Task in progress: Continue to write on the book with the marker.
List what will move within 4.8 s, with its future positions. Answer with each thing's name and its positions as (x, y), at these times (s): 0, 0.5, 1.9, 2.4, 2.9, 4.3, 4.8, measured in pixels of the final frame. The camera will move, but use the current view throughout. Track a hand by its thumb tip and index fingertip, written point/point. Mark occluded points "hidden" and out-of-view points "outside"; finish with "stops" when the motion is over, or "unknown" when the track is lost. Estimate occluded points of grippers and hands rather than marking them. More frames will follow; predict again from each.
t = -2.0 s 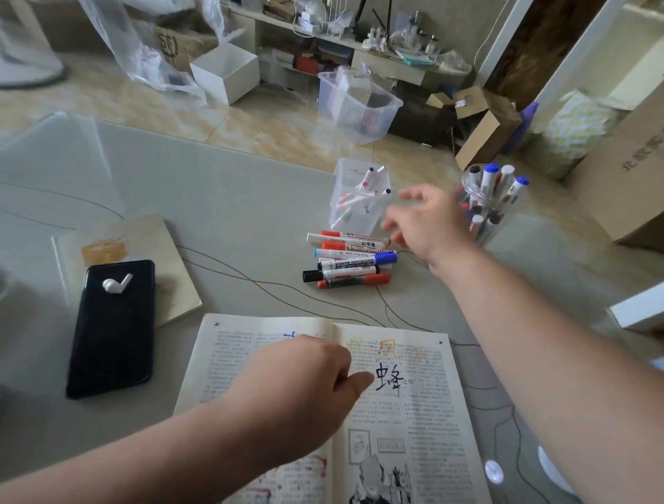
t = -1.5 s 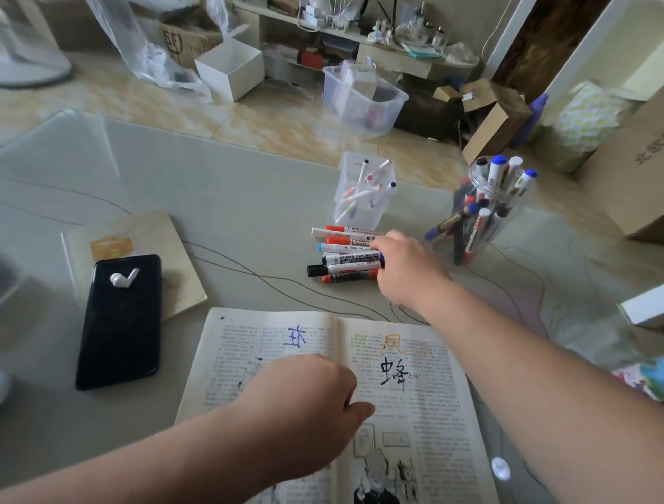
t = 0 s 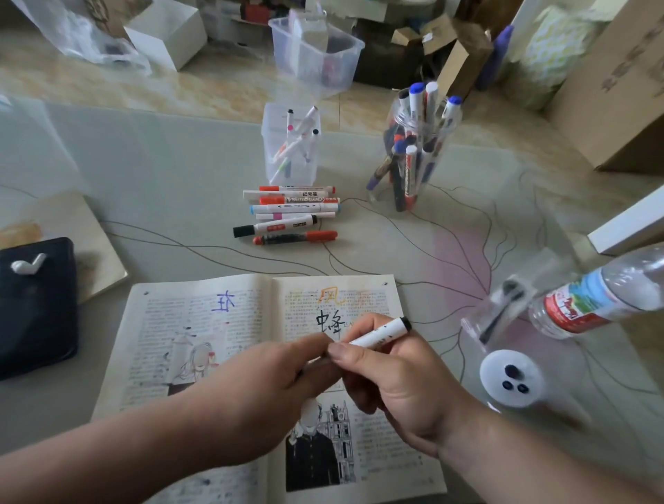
white whiteboard marker with blue cap: (365, 342) (395, 302) (408, 300) (390, 303) (410, 299) (400, 303) (389, 314)
left hand: (346, 353)/(331, 372) (293, 377)/(311, 338) (315, 435)/(335, 327) stops
right hand: (329, 350)/(344, 357) (374, 300)/(387, 302) (376, 304)/(374, 303) (359, 306)/(351, 299) (375, 304)/(383, 304) (371, 307)/(380, 311) (361, 322)/(375, 326)

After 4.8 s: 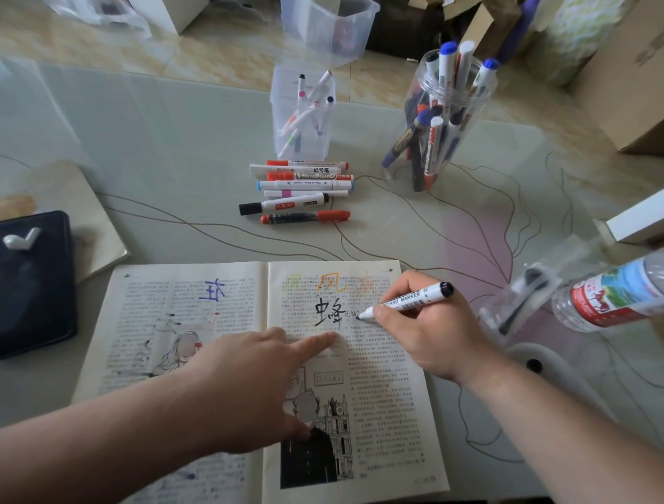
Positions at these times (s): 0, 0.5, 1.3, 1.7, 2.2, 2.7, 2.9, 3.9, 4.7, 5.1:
white whiteboard marker with blue cap: (407, 302) (415, 288) (426, 281) (408, 309) (405, 334) (349, 321) (458, 337) hidden hidden hidden
black marker with red cap: (305, 217) (305, 217) (305, 217) (305, 217) (305, 217) (305, 217) (305, 217) (305, 217) (305, 217) (285, 217)
left hand: (326, 428)/(349, 317) (327, 429)/(350, 316) (307, 359)/(330, 261) (310, 379)/(357, 279) (356, 348)/(352, 364) (302, 328)/(301, 318) (428, 385)/(390, 353) unknown
right hand: (376, 309)/(390, 314) (379, 287)/(395, 296) (392, 290)/(399, 292) (365, 324)/(369, 320) (367, 349)/(344, 319) (390, 315)/(389, 338) (511, 325)/(500, 345) outside (315, 279)/(323, 281) (310, 217)/(300, 201)

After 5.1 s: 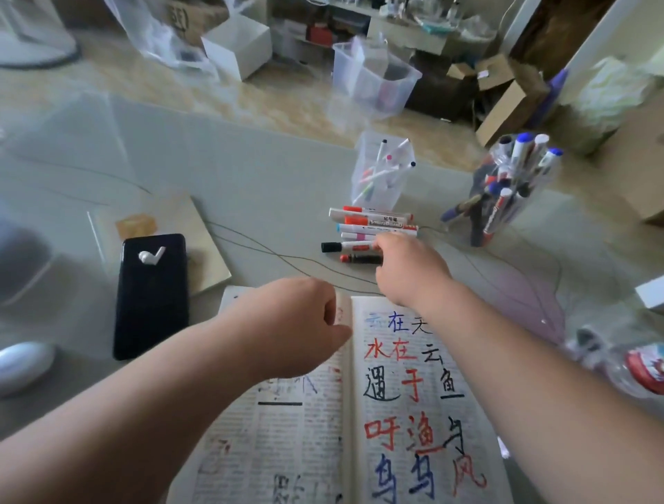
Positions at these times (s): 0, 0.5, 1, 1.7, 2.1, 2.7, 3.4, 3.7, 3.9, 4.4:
black marker with red cap: (363, 259) (457, 307) (443, 406) (466, 392) (552, 349) (525, 348) (365, 480) (374, 464) (449, 419) (431, 385)
left hand: (351, 319)/(325, 322) (380, 351)/(358, 343) (424, 410)/(407, 414) (465, 407)/(444, 407) outside/(424, 468) (449, 463)/(427, 478) outside (336, 416)/(356, 412) (372, 435)/(382, 411) (417, 391)/(400, 404)
right hand: (388, 262)/(377, 247) (432, 308)/(445, 320) (419, 409)/(413, 407) (443, 387)/(438, 398) (564, 312)/(551, 350) (531, 311)/(519, 342) (356, 490)/(318, 454) (361, 477)/(334, 450) (424, 383)/(408, 412) (401, 392)/(403, 392)

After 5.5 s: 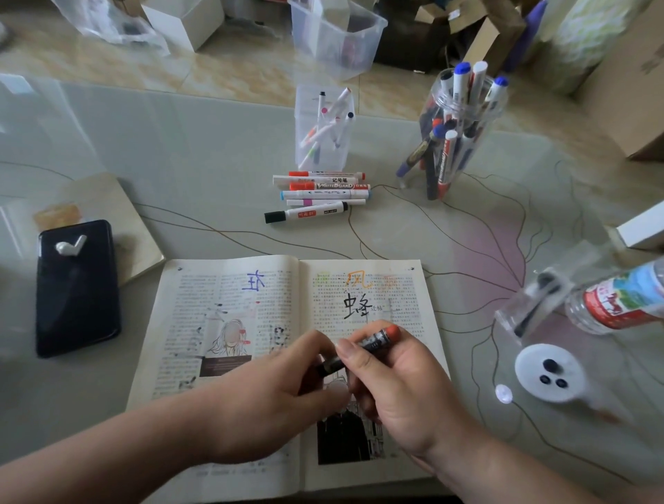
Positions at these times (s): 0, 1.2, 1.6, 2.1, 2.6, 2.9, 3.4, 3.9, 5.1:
black marker with red cap: (358, 351) (376, 327) (377, 319) (367, 319) (368, 326) (363, 325) stops
left hand: (355, 385)/(341, 366) (332, 412)/(315, 301) (325, 402)/(313, 302) stops
right hand: (338, 343)/(343, 354) (345, 336)/(348, 331) (348, 325)/(358, 326) (340, 326)/(347, 325) (340, 331)/(351, 334) (337, 331)/(346, 332) stops

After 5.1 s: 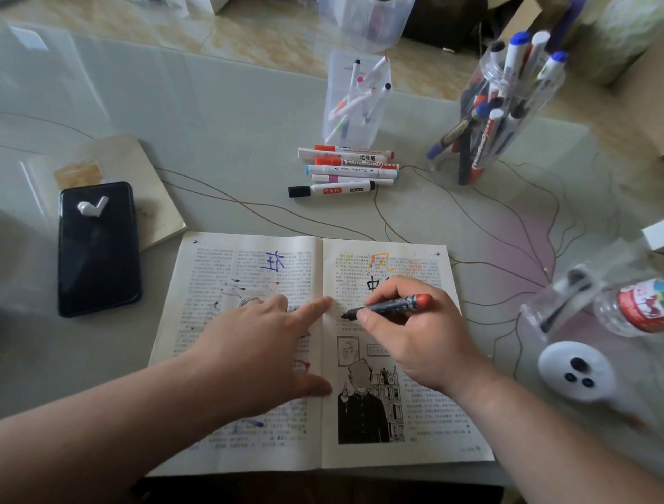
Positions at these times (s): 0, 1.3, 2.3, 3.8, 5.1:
black marker with red cap: (388, 308) (400, 301) (431, 295) outside hidden
left hand: (343, 381)/(336, 282) (353, 379)/(338, 266) (368, 325)/(369, 347) outside (521, 352)/(500, 383)
right hand: (360, 312)/(369, 313) (371, 304)/(378, 308) (393, 316)/(389, 296) outside outside

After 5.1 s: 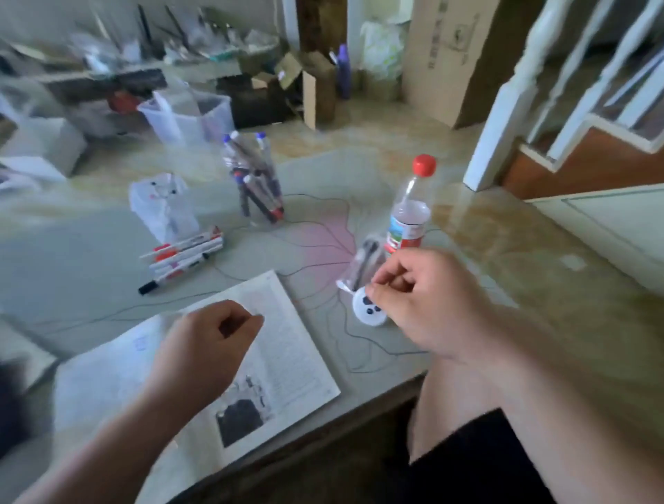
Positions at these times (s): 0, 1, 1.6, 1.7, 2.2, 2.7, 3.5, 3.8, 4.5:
white marker with black cap and red label: (173, 272) (165, 281) (224, 375) (222, 364) (206, 341) (218, 318) (229, 332) stops
left hand: (260, 314)/(250, 338) (154, 349)/(150, 356) (210, 378)/(222, 360) (205, 372)/(208, 373) (183, 359)/(201, 351) (203, 391)/(169, 328) (205, 391)/(175, 330) stops
right hand: (368, 287)/(380, 294) (166, 276)/(164, 277) (183, 385)/(199, 375) (195, 375)/(197, 365) (183, 341)/(191, 346) (198, 321)/(196, 319) (207, 342)/(211, 341) (205, 347)/(213, 347) (207, 341)/(216, 343)

